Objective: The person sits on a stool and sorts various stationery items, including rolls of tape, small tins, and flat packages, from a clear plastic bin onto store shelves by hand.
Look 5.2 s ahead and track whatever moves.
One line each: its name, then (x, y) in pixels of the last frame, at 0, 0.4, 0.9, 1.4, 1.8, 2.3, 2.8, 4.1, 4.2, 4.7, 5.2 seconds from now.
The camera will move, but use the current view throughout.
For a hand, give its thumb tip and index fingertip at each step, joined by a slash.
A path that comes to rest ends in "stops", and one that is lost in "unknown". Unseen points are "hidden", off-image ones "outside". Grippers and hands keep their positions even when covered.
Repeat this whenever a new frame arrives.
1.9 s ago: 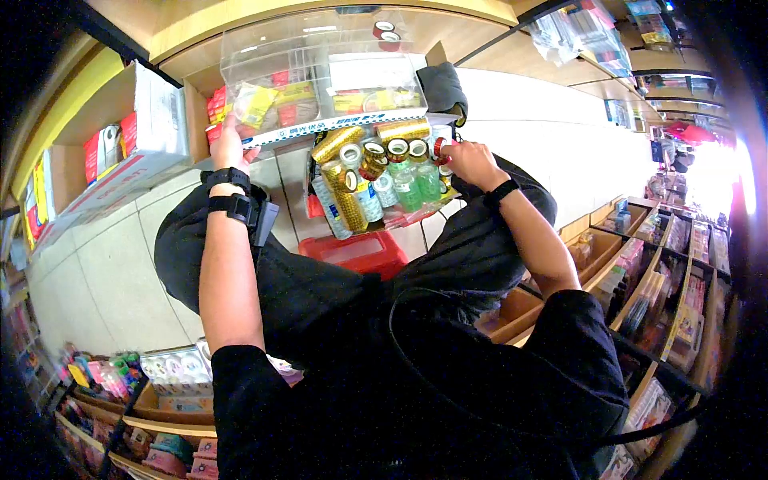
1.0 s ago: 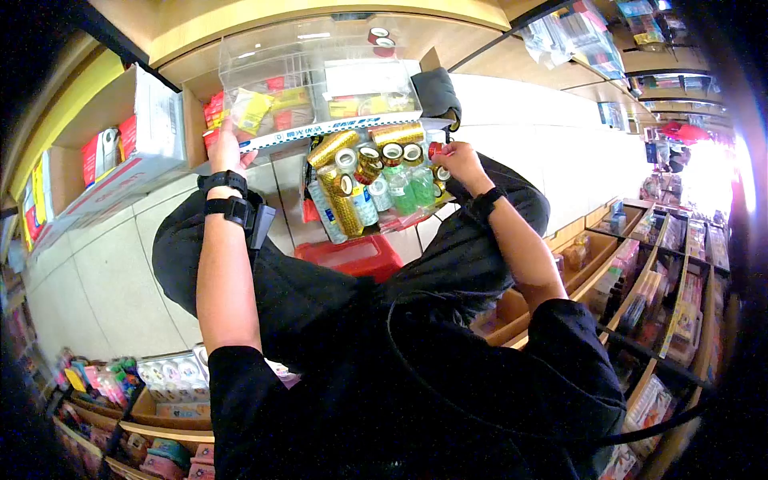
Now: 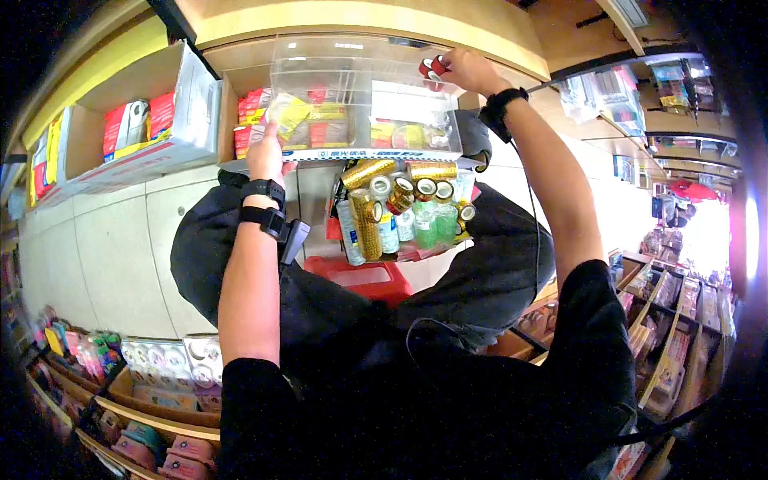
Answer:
right hand: (446, 72)/(445, 62) (433, 63)/(434, 53) (432, 60)/(433, 52) (444, 73)/(443, 65) (441, 74)/(446, 70) (439, 75)/(448, 68) (431, 71)/(444, 64) (460, 189)/(459, 181) (461, 192)/(460, 187) (455, 193)/(454, 192) (460, 200)/(460, 198)

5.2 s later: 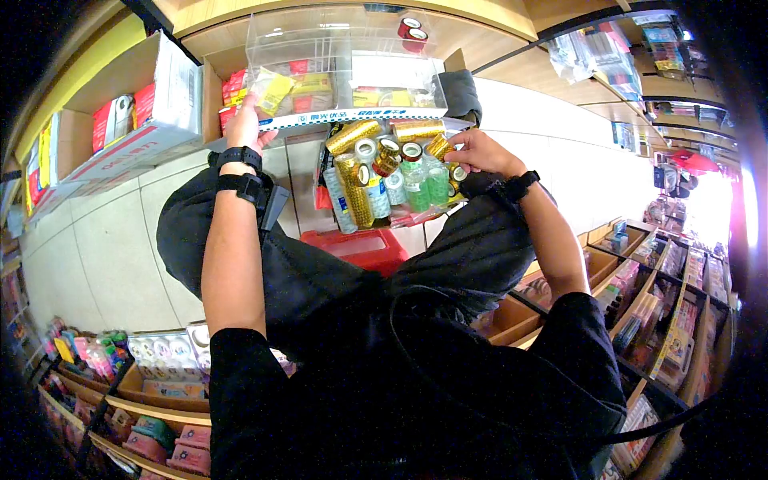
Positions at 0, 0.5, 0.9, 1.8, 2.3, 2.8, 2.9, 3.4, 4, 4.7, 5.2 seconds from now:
gold tape roll: (440, 146) (447, 29) (387, 26) stops
right hand: (448, 156)/(448, 155) (450, 39)/(451, 34) (390, 27)/(392, 23) (390, 15)/(392, 7) (483, 150)/(484, 139) (473, 187)/(470, 173) (469, 188)/(465, 172) (455, 178)/(455, 178) (470, 168)/(472, 169) (401, 33)/(405, 33) (387, 35)/(400, 38)

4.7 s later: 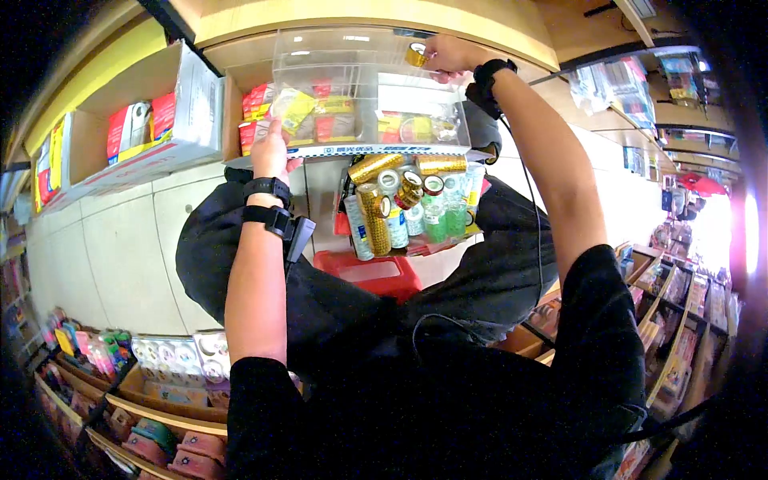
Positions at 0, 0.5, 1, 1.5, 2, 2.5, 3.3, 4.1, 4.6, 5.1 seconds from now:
gold tape roll: (410, 187) (410, 187) (410, 187) (410, 187) (410, 187) (410, 187) (408, 191) (407, 192) (447, 134) (392, 44)
right hand: (430, 63)/(434, 64) (415, 64)/(429, 68) (421, 64)/(429, 63) (417, 63)/(424, 61) (410, 50)/(422, 49) (425, 172)/(425, 163) (418, 202)/(422, 193) (412, 204)/(422, 205) (451, 136)/(460, 144) (393, 51)/(402, 52)

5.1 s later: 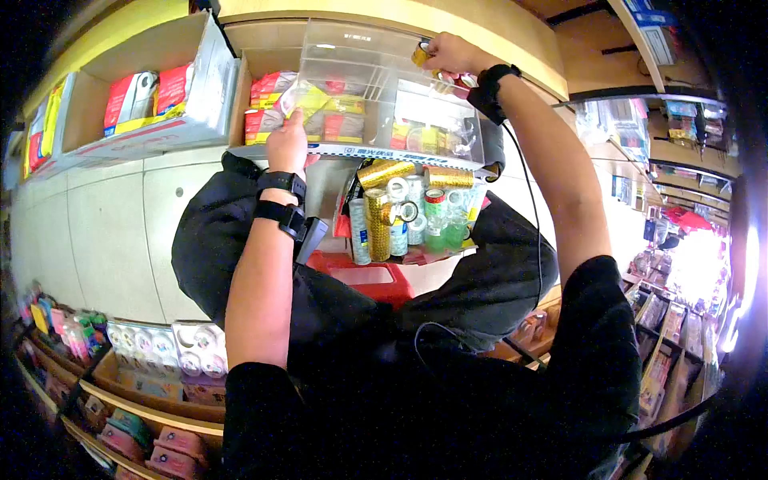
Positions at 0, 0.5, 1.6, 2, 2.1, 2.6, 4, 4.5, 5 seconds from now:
clear acrylic display organizer: (390, 91) (386, 87) (389, 92) (397, 99) (399, 101) (403, 103) (396, 94) stops
right hand: (427, 61)/(434, 63) (422, 66)/(433, 67) (430, 50)/(441, 50) (505, 200)/(503, 202) (494, 221)/(493, 224) (475, 231)/(478, 226) (447, 79)/(454, 67) stops

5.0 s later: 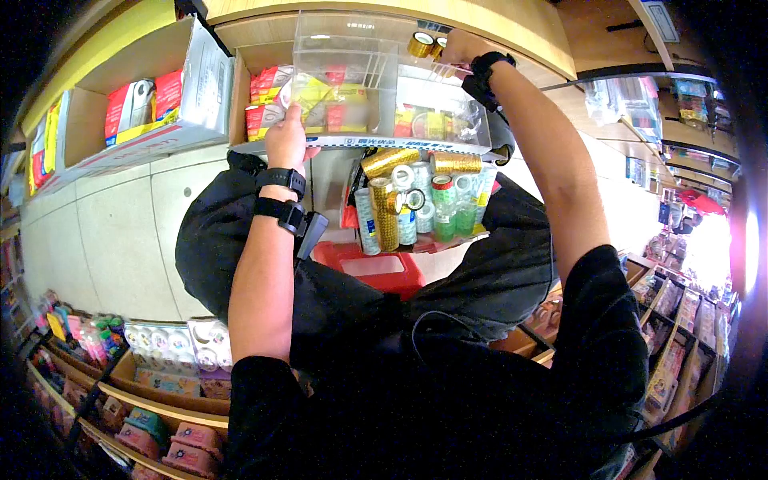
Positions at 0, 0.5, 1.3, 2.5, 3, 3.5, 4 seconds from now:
red tape roll: (442, 182) (442, 182) (442, 182) hidden (430, 192) (423, 196) (416, 201)
right hand: (443, 59)/(453, 52) (442, 58)/(455, 57) (449, 192)/(448, 182) (420, 210)/(424, 205) (434, 202)/(432, 198) (429, 213)/(429, 206) (412, 214)/(414, 210)

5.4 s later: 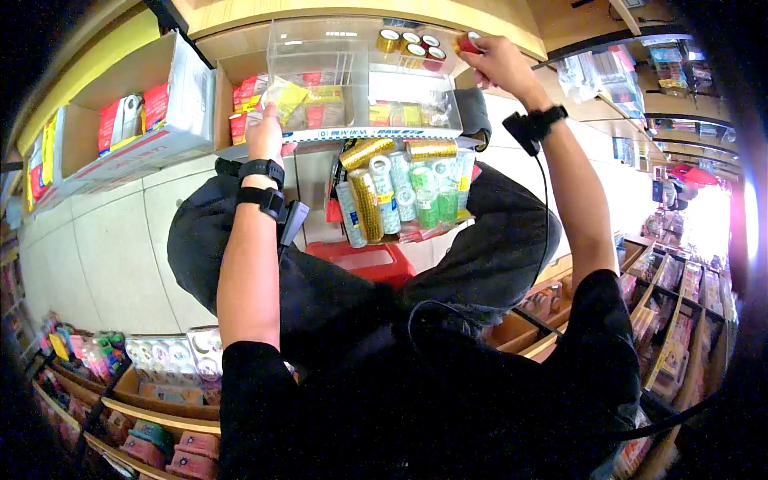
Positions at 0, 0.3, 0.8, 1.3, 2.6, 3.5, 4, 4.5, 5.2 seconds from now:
red tape roll: (468, 43) (415, 36) (413, 40) hidden (421, 43) (409, 49) hidden hidden hidden
thin gold tape roll: (458, 46) (407, 43) hidden hidden hidden hidden hidden hidden hidden
right hand: (461, 50)/(467, 55) (413, 42)/(424, 48) (411, 50)/(422, 55) (401, 55)/(416, 54) (432, 49)/(433, 50) (416, 55)/(424, 56) (412, 55)/(423, 54) (416, 55)/(422, 49) (412, 50)/(404, 39)

